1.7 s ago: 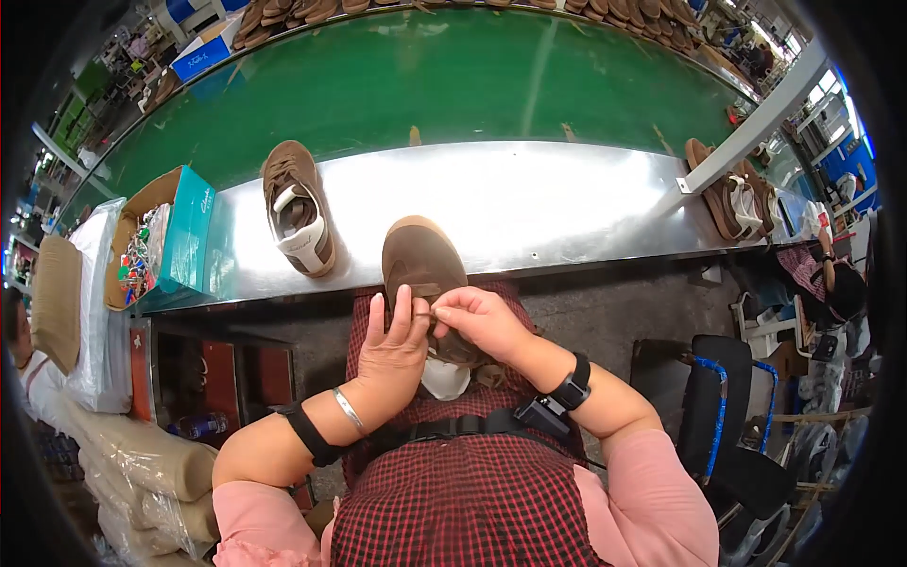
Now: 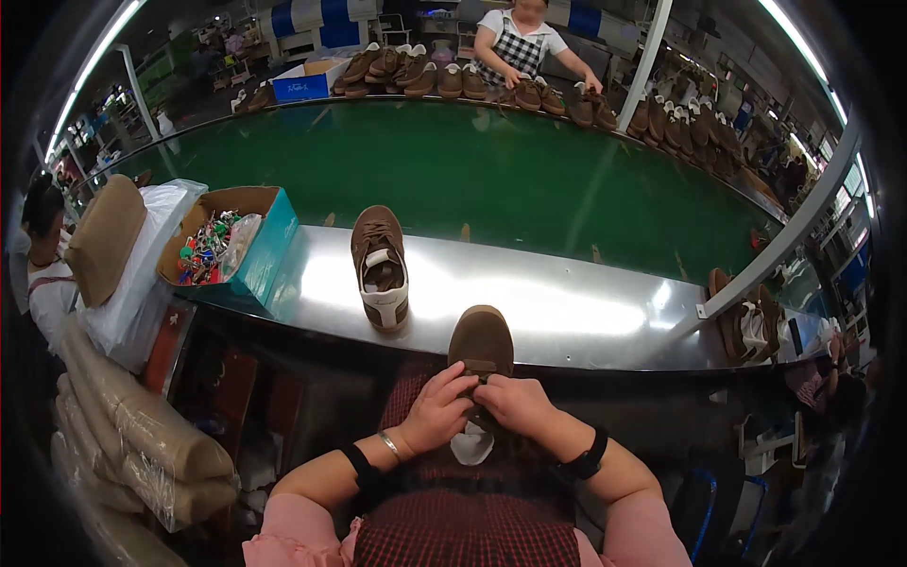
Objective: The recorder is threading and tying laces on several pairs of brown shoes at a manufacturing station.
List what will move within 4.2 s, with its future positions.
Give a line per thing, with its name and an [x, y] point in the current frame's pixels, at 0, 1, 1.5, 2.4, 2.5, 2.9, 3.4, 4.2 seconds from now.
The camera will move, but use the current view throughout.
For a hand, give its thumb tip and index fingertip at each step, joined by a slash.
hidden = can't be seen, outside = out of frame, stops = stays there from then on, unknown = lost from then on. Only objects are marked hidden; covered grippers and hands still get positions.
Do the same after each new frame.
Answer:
brown shoelace: [479, 380] [475, 378] [480, 377] [482, 392] [482, 385] [480, 390] [480, 382] [438, 399]
left hand: [463, 412]/[469, 403] [461, 413]/[465, 402] [461, 406]/[466, 395] [480, 430]/[470, 423] [478, 427]/[471, 420] [476, 424]/[472, 421] [481, 416]/[477, 410] [207, 371]/[205, 399]
right hand: [484, 400]/[481, 397] [484, 401]/[482, 401] [484, 425]/[490, 415] [483, 411]/[489, 421] [481, 406]/[488, 417] [486, 406]/[492, 414] [493, 400]/[496, 405] [485, 414]/[482, 383]

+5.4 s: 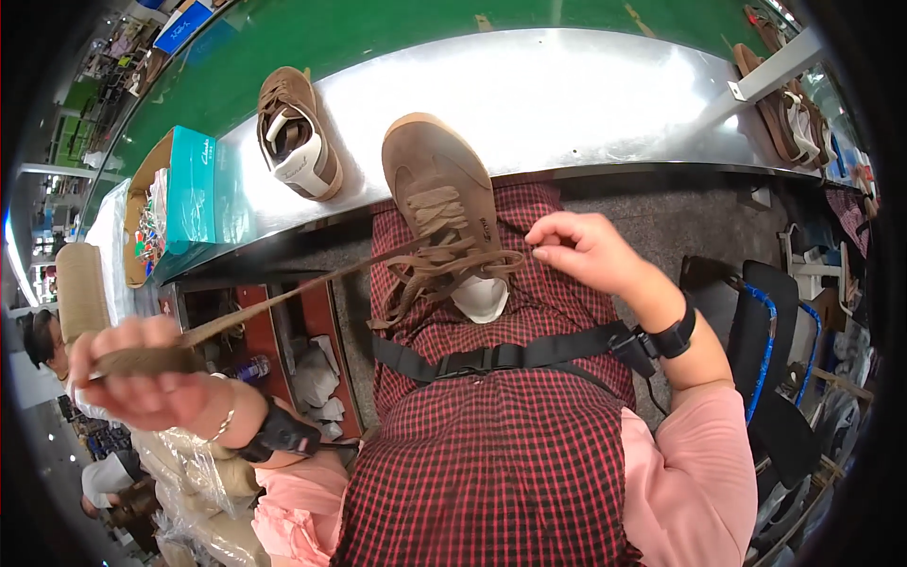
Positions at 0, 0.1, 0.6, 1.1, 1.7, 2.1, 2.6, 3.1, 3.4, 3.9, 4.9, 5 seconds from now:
brown sneaker with white heel: [446, 213] [446, 213] [443, 211] [454, 207] [472, 200] [461, 195] [462, 196] [461, 184] [469, 185] [470, 182] [471, 193] [467, 193]
brown shoelace: [432, 252] [438, 253] [428, 268] [435, 257] [459, 246] [487, 232] [490, 232] [498, 210] [491, 194] [493, 190] [476, 190] [499, 237]
left hand: [91, 395]/[97, 391] [70, 400]/[77, 401] [317, 249]/[322, 216] [392, 274]/[397, 257] [428, 227]/[441, 212] [474, 239]/[480, 228] [465, 246]/[472, 238] [480, 257]/[476, 248] [488, 244]/[486, 237] [491, 246]/[491, 240] [488, 245]/[513, 210] [479, 241]/[504, 213]
right hand: [538, 256]/[531, 240] [525, 261]/[517, 243] [487, 273]/[472, 247] [493, 254]/[494, 248] [511, 259]/[505, 245] [504, 260]/[497, 249] [505, 261]/[494, 248] [511, 258]/[502, 244] [524, 252]/[505, 235] [525, 252]/[507, 233] [505, 244]/[500, 228] [505, 251]/[500, 229]

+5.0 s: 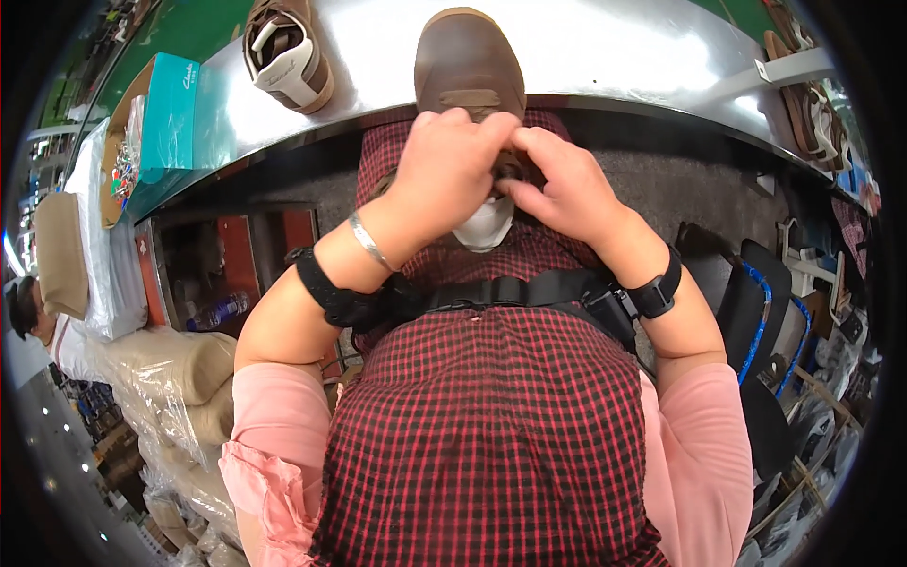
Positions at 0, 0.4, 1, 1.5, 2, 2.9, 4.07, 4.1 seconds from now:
brown shoelace: [505, 159] [493, 161] [500, 157] [476, 182] [466, 171] [477, 166] [449, 164] [451, 165]
left hand: [481, 162]/[511, 134] [475, 159]/[496, 132] [474, 158]/[492, 139] [400, 188]/[398, 183] [448, 229]/[419, 225] [442, 221]/[419, 225] [408, 166]/[390, 150] [422, 164]/[396, 144]
right hand: [510, 174]/[508, 149] [501, 225]/[494, 199] [489, 206]/[506, 206] [683, 283]/[684, 278] [516, 221]/[517, 182] [559, 222]/[559, 203] [486, 188]/[492, 167] [479, 193]/[485, 171]

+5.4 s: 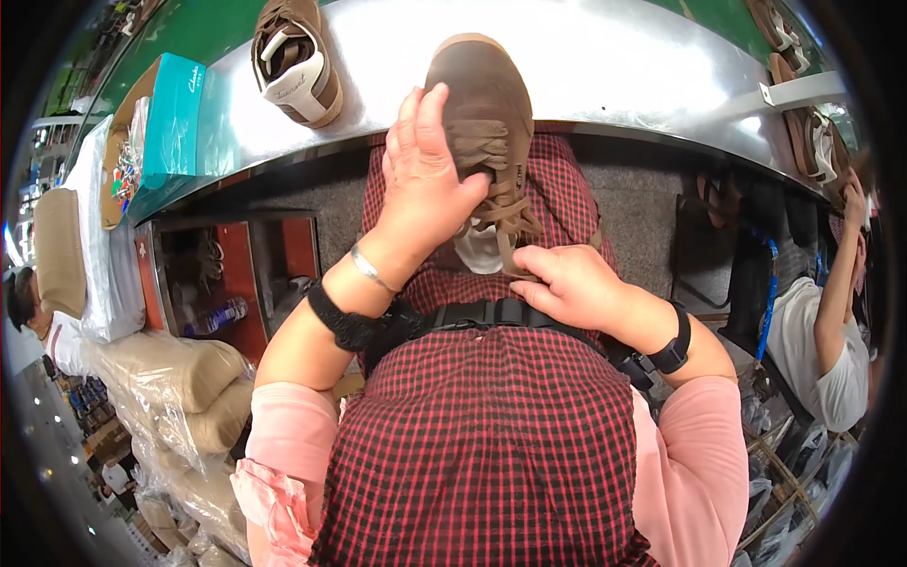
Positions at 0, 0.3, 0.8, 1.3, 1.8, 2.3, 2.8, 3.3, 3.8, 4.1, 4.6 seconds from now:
brown shoelace: [502, 207] [510, 205] [485, 197] [473, 199] [462, 217] [461, 242] [466, 202] [472, 210] [472, 198] [453, 208] [435, 202]
left hand: [477, 177]/[439, 85] [489, 178]/[455, 81] [481, 175]/[434, 90] [421, 256]/[414, 244] [450, 361]/[441, 363] [428, 459]/[429, 443] [497, 247]/[509, 274] [492, 294]/[491, 291] [477, 299]/[472, 292] [485, 319]/[481, 309] [488, 276]/[488, 262]
right hand: [520, 283]/[518, 259] [524, 280]/[531, 263] [504, 227]/[500, 173] [529, 243]/[537, 183] [545, 361]/[527, 344] [519, 284]/[500, 254] [492, 323]/[486, 317] [510, 240]/[513, 224] [560, 168]/[565, 155] [487, 239]/[499, 228] [471, 208]/[467, 199]

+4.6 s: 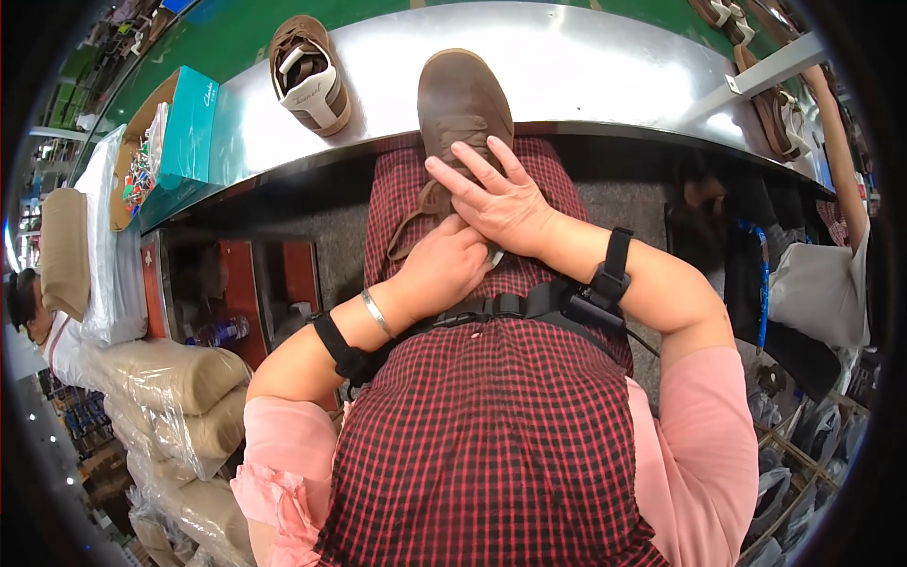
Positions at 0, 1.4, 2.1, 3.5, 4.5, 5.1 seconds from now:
brown sneaker with white heel: [463, 145] [458, 148] [441, 151] stops
brown shoelace: [434, 201] [443, 164] [469, 214] [463, 197] [458, 200] [466, 190]
left hand: [486, 267]/[485, 254] [446, 229]/[454, 218] [426, 267]/[439, 260] [415, 217]/[400, 201] [431, 226]/[426, 229] [363, 195]/[359, 192]
right hand: [467, 204]/[463, 196] [472, 209]/[454, 173] [530, 253]/[522, 246] [517, 211]/[522, 193] [496, 247]/[519, 228] [627, 160]/[606, 184]

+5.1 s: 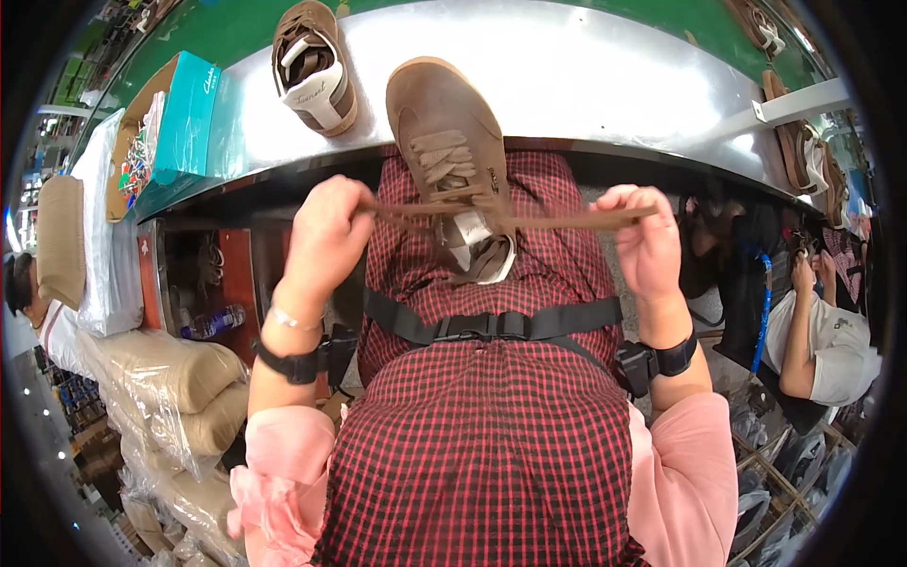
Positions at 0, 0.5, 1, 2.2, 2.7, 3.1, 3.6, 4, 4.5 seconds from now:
brown sneaker with white heel: [451, 167] [451, 167] [451, 167] [451, 167] [446, 173] [469, 158] [474, 154] [493, 72] [471, 69]
brown shoelace: [475, 210] [460, 196] [486, 208] [448, 235] [475, 174] [479, 153] [488, 169] [494, 96] hidden
left hand: [366, 205]/[362, 202] [316, 200]/[307, 218] [291, 211]/[294, 236] [302, 174]/[334, 172] [507, 254]/[490, 249] [515, 252]/[511, 250] [526, 258]/[518, 256] [555, 177]/[535, 171] [523, 116]/[514, 91]
right hand: [648, 192]/[622, 214] [639, 210]/[638, 229] [647, 208]/[647, 219] [528, 300]/[525, 284] [535, 264]/[536, 258] [502, 217]/[500, 199] [497, 237]/[489, 230] [529, 122]/[512, 117] [501, 54]/[491, 49]

